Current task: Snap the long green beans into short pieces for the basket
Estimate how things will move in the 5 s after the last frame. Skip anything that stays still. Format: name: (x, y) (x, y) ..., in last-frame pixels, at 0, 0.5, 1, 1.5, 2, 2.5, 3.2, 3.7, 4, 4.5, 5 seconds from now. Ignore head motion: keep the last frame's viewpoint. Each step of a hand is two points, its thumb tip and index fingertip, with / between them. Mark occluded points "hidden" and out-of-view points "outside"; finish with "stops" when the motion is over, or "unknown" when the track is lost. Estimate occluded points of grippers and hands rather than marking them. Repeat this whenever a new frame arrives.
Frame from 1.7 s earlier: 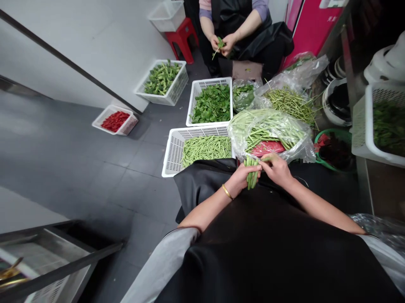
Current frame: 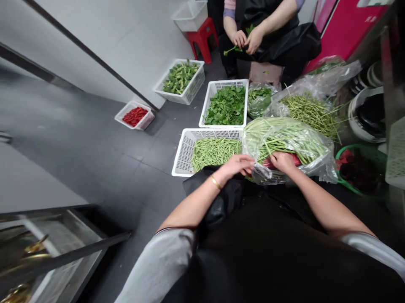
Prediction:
bunch of short green bean pieces: hidden hidden hidden hidden hidden (257, 168) (257, 181) (258, 192) (260, 191) (265, 190) (265, 183)
long green bean: hidden (281, 174) (274, 185) (274, 182) hidden hidden hidden hidden hidden hidden hidden
long green bean: hidden hidden hidden hidden hidden hidden (266, 172) (254, 173) (273, 182) (281, 176) (271, 181)
left hand: (256, 163)/(254, 161) (280, 171)/(281, 169) (276, 180)/(276, 193) (278, 178)/(273, 185) (284, 187)/(273, 191) (266, 168)/(268, 174) (277, 174)/(277, 176) (264, 175)/(268, 175) (272, 181)/(273, 198) (277, 198)/(267, 199) (279, 189)/(270, 189)
right hand: (272, 157)/(272, 160) (301, 174)/(294, 184) (292, 174)/(288, 175) (274, 182)/(276, 181) (274, 194)/(278, 202) (274, 159)/(275, 160) (286, 193)/(284, 193) (289, 181)/(284, 188) (277, 188)/(272, 184) (277, 191)/(278, 194) (276, 183)/(276, 184)

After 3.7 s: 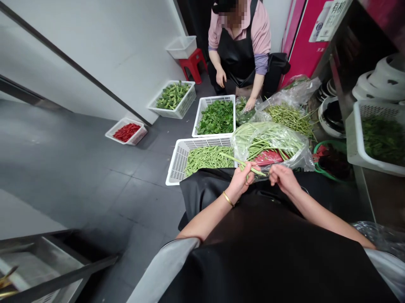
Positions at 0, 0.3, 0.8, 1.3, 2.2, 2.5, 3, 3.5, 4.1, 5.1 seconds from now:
bunch of short green bean pieces: (247, 178) (250, 178) (253, 177) (253, 172) (247, 165) (255, 170) (252, 168) (254, 174) (253, 167) (226, 152)
long green bean: (243, 163) (259, 169) (265, 163) (258, 169) hidden hidden hidden hidden hidden hidden
long green bean: hidden hidden hidden hidden hidden (263, 165) (256, 167) (269, 162) (255, 178) hidden
left hand: (250, 162)/(255, 164) (258, 168)/(261, 182) (263, 180)/(256, 184) (265, 174)/(258, 177) (255, 168)/(256, 169) (262, 162)/(265, 169) (263, 165)/(258, 172) (265, 178)/(264, 180) (261, 169)/(257, 172) (230, 150)/(232, 150)
right hand: (272, 166)/(270, 174) (263, 172)/(259, 172) (263, 174)/(265, 179) (262, 170)/(263, 172) (265, 148)/(265, 147) (267, 168)/(264, 166) (265, 179)/(267, 184) (265, 172)/(263, 171) (253, 188)/(263, 191) unknown

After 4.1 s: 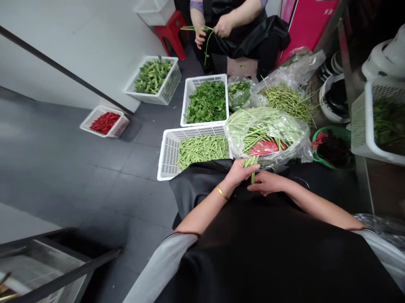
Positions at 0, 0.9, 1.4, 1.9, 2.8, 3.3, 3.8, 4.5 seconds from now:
bunch of short green bean pieces: (251, 164) (219, 148) (224, 150) (242, 167) (248, 170) (245, 170) (256, 175) (245, 169)
long green bean: hidden hidden hidden (253, 165) (264, 157) (266, 159) (261, 182) hidden
left hand: (260, 167)/(255, 169) (224, 144)/(226, 144) (232, 145)/(234, 149) (253, 167)/(250, 173) (265, 175)/(257, 171) (259, 168)/(253, 169) (267, 181)/(263, 176) (251, 168)/(255, 164)

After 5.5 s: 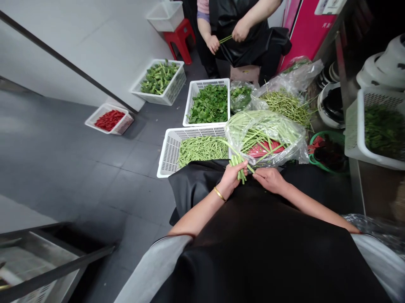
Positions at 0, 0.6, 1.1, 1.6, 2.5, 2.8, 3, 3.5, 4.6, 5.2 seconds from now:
bunch of short green bean pieces: (239, 169) (242, 172) (247, 171) (237, 167) (233, 165) (237, 169) (245, 170) (238, 167) (243, 168) (244, 177)
long green bean: (238, 154) (266, 156) (257, 169) hidden hidden hidden hidden hidden hidden hidden
long green bean: hidden hidden hidden hidden hidden (261, 144) (257, 159) (238, 155) (248, 173) hidden
left hand: (250, 163)/(248, 163) (250, 172)/(252, 175) (258, 176)/(254, 172) (244, 161)/(243, 164) (236, 161)/(236, 159) (244, 168)/(247, 163) (253, 163)/(256, 163) (245, 158)/(244, 159) (250, 166)/(246, 162) (252, 178)/(252, 173)
right hand: (252, 176)/(257, 183) (253, 161)/(255, 163) (256, 178)/(261, 176) (254, 172)/(258, 178) (263, 161)/(260, 159) (266, 149)/(264, 148) (266, 162)/(264, 160) (261, 158)/(262, 167) (245, 181)/(250, 182) (254, 177)/(257, 180)

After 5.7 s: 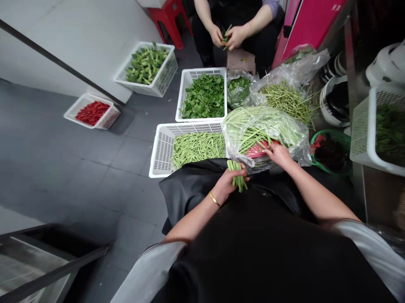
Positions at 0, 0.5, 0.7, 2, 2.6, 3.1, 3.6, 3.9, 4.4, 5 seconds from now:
bunch of short green bean pieces: (237, 175) (246, 174) (236, 174) (245, 182) (244, 180) (241, 175) (235, 172) (241, 175) (237, 178) (238, 178)
long green bean: (261, 145) (259, 157) (233, 157) (266, 185) hidden hidden hidden hidden hidden hidden
long green bean: hidden hidden hidden hidden hidden hidden (268, 136) (247, 170) (239, 169) (261, 160)
left hand: (244, 172)/(243, 167) (257, 176)/(250, 168) (246, 167)/(240, 166) (251, 191)/(249, 181) (258, 185)/(252, 175) (248, 171)/(243, 165) (243, 167)/(242, 163) (251, 171)/(246, 169) (244, 172)/(243, 171) (246, 173)/(243, 170)
right hand: (264, 153)/(267, 153) (256, 157)/(259, 160) (248, 175)/(250, 175) (265, 202)/(268, 202) (257, 184)/(261, 183) (257, 176)/(259, 184) (268, 145)/(271, 146) (251, 177)/(255, 182) (266, 174)/(265, 181) (251, 172)/(253, 173)

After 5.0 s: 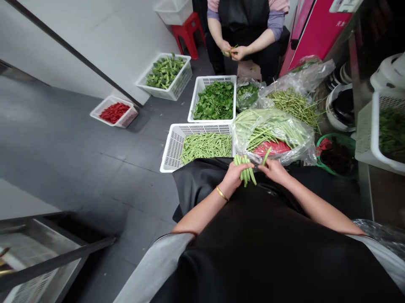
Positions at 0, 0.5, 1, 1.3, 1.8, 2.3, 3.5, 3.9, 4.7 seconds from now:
bunch of short green bean pieces: (245, 170) (253, 172) (207, 137) hidden hidden hidden hidden hidden hidden
long green bean: hidden hidden hidden (251, 146) (266, 168) (247, 154) (261, 164) (258, 166) (242, 167)
left hand: (253, 165)/(250, 163) (262, 175)/(258, 169) (217, 141)/(210, 134) (215, 137)/(210, 127) (267, 160)/(268, 169) (250, 153)/(248, 156) (263, 161)/(263, 170) (254, 154)/(251, 160) (247, 155)/(243, 159)
right hand: (257, 167)/(259, 168) (262, 166)/(268, 169) (264, 170)/(263, 170) (255, 150)/(252, 149) (270, 176)/(261, 174) (268, 167)/(268, 174) (271, 147)/(266, 149) (257, 167)/(259, 167) (254, 175)/(257, 178)

